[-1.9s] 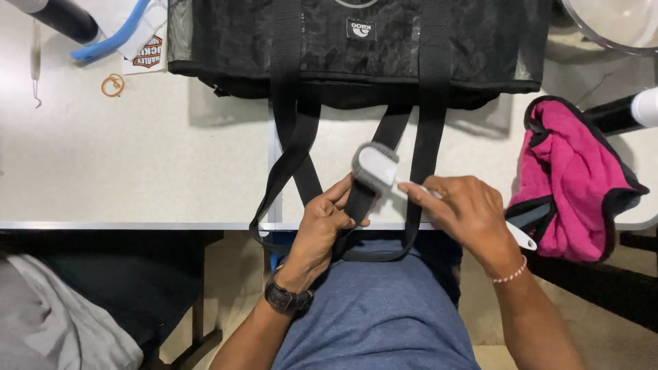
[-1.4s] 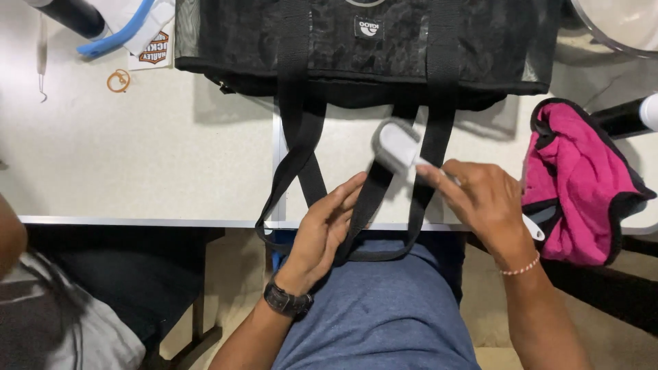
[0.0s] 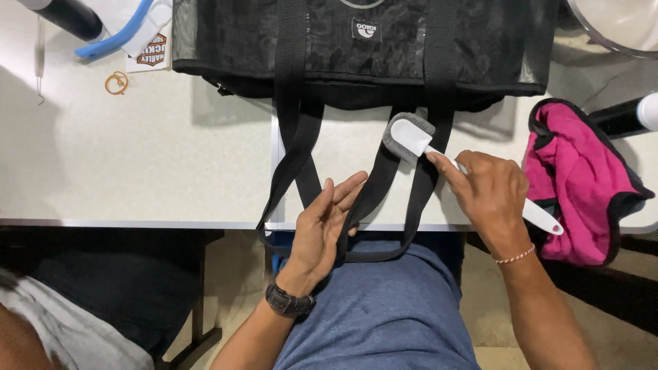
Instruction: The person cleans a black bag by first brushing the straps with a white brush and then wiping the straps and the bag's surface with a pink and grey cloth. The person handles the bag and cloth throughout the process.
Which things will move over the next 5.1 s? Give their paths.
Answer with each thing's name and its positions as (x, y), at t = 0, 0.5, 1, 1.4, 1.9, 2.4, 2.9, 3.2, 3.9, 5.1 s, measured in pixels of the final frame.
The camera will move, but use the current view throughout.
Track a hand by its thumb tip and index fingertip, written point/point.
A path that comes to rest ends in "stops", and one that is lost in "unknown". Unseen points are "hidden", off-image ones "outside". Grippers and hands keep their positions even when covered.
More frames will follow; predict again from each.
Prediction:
white scrub brush: (448, 164) (445, 150) (472, 149) (492, 148) (500, 154) (504, 147) stops
pink and grey cloth: (580, 180) (580, 180) (580, 180) (580, 180) (580, 180) (583, 179) (569, 176) (559, 180) (570, 174) (447, 148)
black bag with straps: (362, 51) (363, 52) (362, 51) (364, 47) (365, 45) (365, 44) (362, 44) (360, 41) (362, 40) (382, 36)
left hand: (325, 180)/(363, 173) (338, 187)/(364, 176) (354, 194)/(374, 181) (361, 194)/(379, 181) (362, 195)/(379, 183) (362, 192)/(383, 180) (362, 198)/(371, 181) (375, 203)/(373, 170) (442, 111)/(425, 125) (440, 118)/(431, 94)
right hand: (438, 159)/(464, 186) (425, 144)/(460, 172) (476, 151)/(470, 159) (492, 165)/(493, 142) (488, 163)/(512, 130) (532, 167)/(603, 136) (542, 167)/(597, 136) (551, 166)/(560, 149) (647, 132)/(629, 131) (434, 162)/(466, 142)

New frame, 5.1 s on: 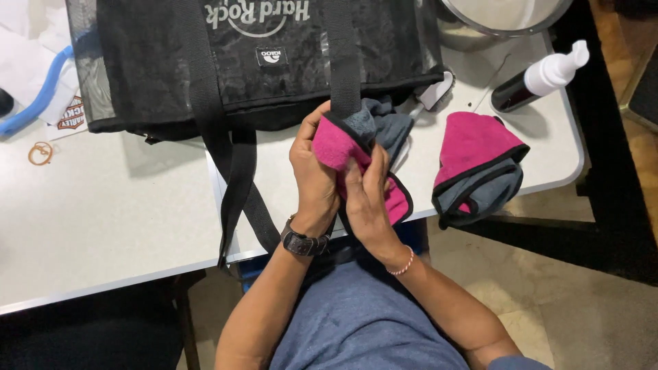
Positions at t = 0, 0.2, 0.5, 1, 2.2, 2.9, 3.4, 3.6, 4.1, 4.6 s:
pink and grey cloth: (362, 149) (352, 149) (353, 140) (360, 138) (376, 159) (375, 175) (370, 186) (375, 198) (370, 190) (384, 181)
left hand: (344, 124)/(333, 104) (340, 126)/(337, 111) (346, 133)/(346, 131) (315, 82)/(342, 110) (349, 93)/(349, 109) (353, 92)/(355, 112) (352, 96)/(351, 105) (343, 90)/(342, 107) (357, 108)/(355, 113) (343, 119)/(345, 131)
right hand: (350, 165)/(377, 140) (341, 128)/(358, 122) (338, 89)/(336, 113) (337, 85)/(342, 113) (361, 125)/(365, 141) (357, 154)/(358, 166) (343, 168)/(343, 165) (349, 190)/(349, 190) (349, 177)/(346, 170) (390, 161)/(380, 160)

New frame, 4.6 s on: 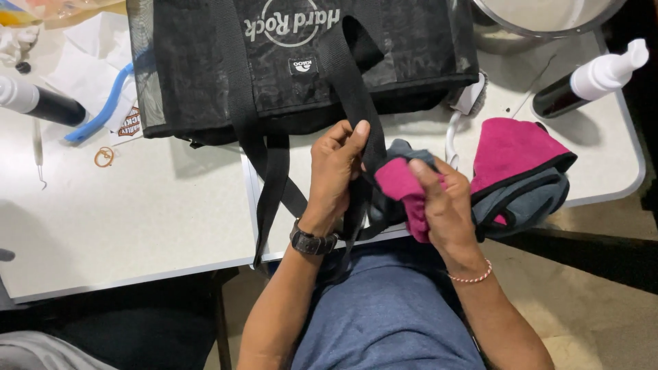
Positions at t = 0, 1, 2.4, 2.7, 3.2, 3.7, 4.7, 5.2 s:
pink and grey cloth: (407, 187) (373, 179) (379, 195) (378, 200) (386, 198) (390, 191) stops
left hand: (367, 126)/(370, 137) (356, 143)/(366, 148) (363, 124)/(361, 123) (366, 111)/(363, 107) (373, 126)/(366, 104) (349, 222)/(357, 197) (333, 212)/(346, 194) (318, 191)/(323, 167)
right hand: (414, 167)/(404, 166) (410, 161)/(381, 155) (373, 188)/(369, 201) (363, 208)/(365, 201) (379, 205)/(380, 205) (406, 181)/(389, 185) (403, 185)/(399, 201) (405, 183)/(394, 189)

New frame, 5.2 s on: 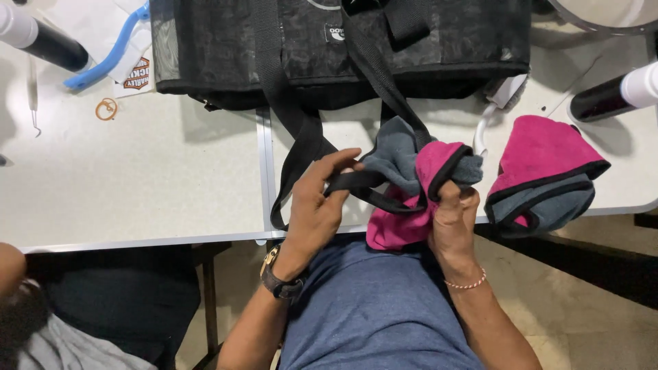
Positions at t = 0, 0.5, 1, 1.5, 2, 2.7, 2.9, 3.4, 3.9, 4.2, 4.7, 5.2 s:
pink and grey cloth: (418, 180) (426, 183) (412, 191) (420, 197) (439, 186) (388, 180) (386, 180) (396, 184) (446, 187) (470, 187) (449, 197) (527, 185)
left hand: (349, 173)/(358, 148) (355, 216)/(362, 187) (335, 157)/(340, 143) (368, 161)/(375, 148) (345, 200)/(347, 144) (318, 214)/(285, 187) (299, 226)/(266, 197) (283, 172)/(290, 156) (365, 174)/(373, 163) (315, 183)/(326, 147) (330, 239)/(352, 220) (261, 193)/(275, 187)
right hand: (435, 175)/(422, 180) (451, 178)/(430, 179) (420, 206)/(417, 207) (427, 196)/(413, 199) (455, 179)/(436, 188) (370, 195)/(399, 172) (375, 190)/(399, 186) (387, 194)/(391, 176) (433, 197)/(444, 183) (476, 201)/(494, 184) (452, 215)/(450, 172) (572, 210)/(563, 210)

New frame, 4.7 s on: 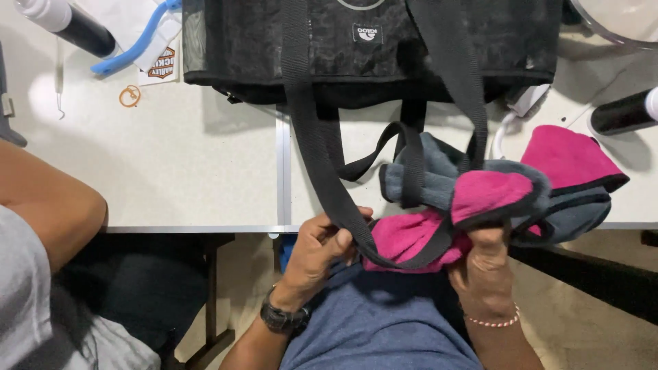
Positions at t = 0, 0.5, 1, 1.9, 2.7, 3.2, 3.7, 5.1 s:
pink and grey cloth: (468, 200) (545, 193) (389, 189) (390, 190) (339, 248) (324, 288) (253, 257) (323, 212)
left hand: (350, 233)/(370, 217) (289, 183)/(300, 179) (371, 231)/(375, 233) (373, 223)/(376, 241) (301, 263)/(309, 266) (280, 308)/(304, 305) outside (354, 214)/(342, 232)
right hand: (471, 218)/(470, 176) (589, 221)/(580, 220) (370, 223)/(377, 214) (365, 240)/(381, 212) (334, 199)/(337, 195) (322, 201)/(333, 207) (387, 155)/(368, 165) (378, 226)/(355, 220)

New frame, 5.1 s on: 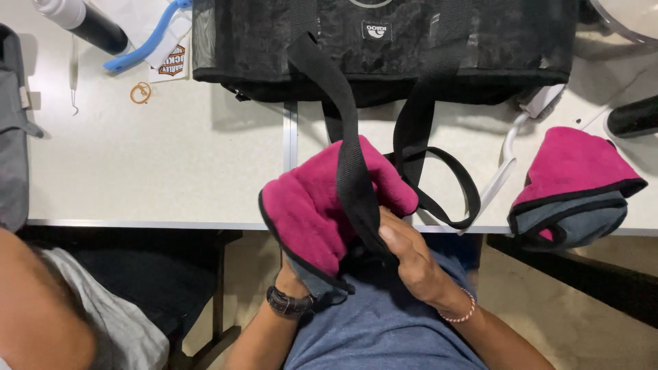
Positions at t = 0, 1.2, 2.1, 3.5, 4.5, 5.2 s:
pink and grey cloth: (329, 211) (359, 182) (356, 160) (339, 120) (348, 140) (360, 167)
left hand: (360, 213)/(348, 231) (353, 150)/(350, 162) (338, 129)/(333, 130) (326, 82)/(323, 86) (337, 120)/(336, 121) (345, 184)/(350, 174)
right hand: (384, 226)/(361, 219) (373, 225)/(392, 252) (361, 201)/(387, 232) (371, 205)/(393, 236) (374, 204)/(393, 234) (367, 209)/(387, 234)

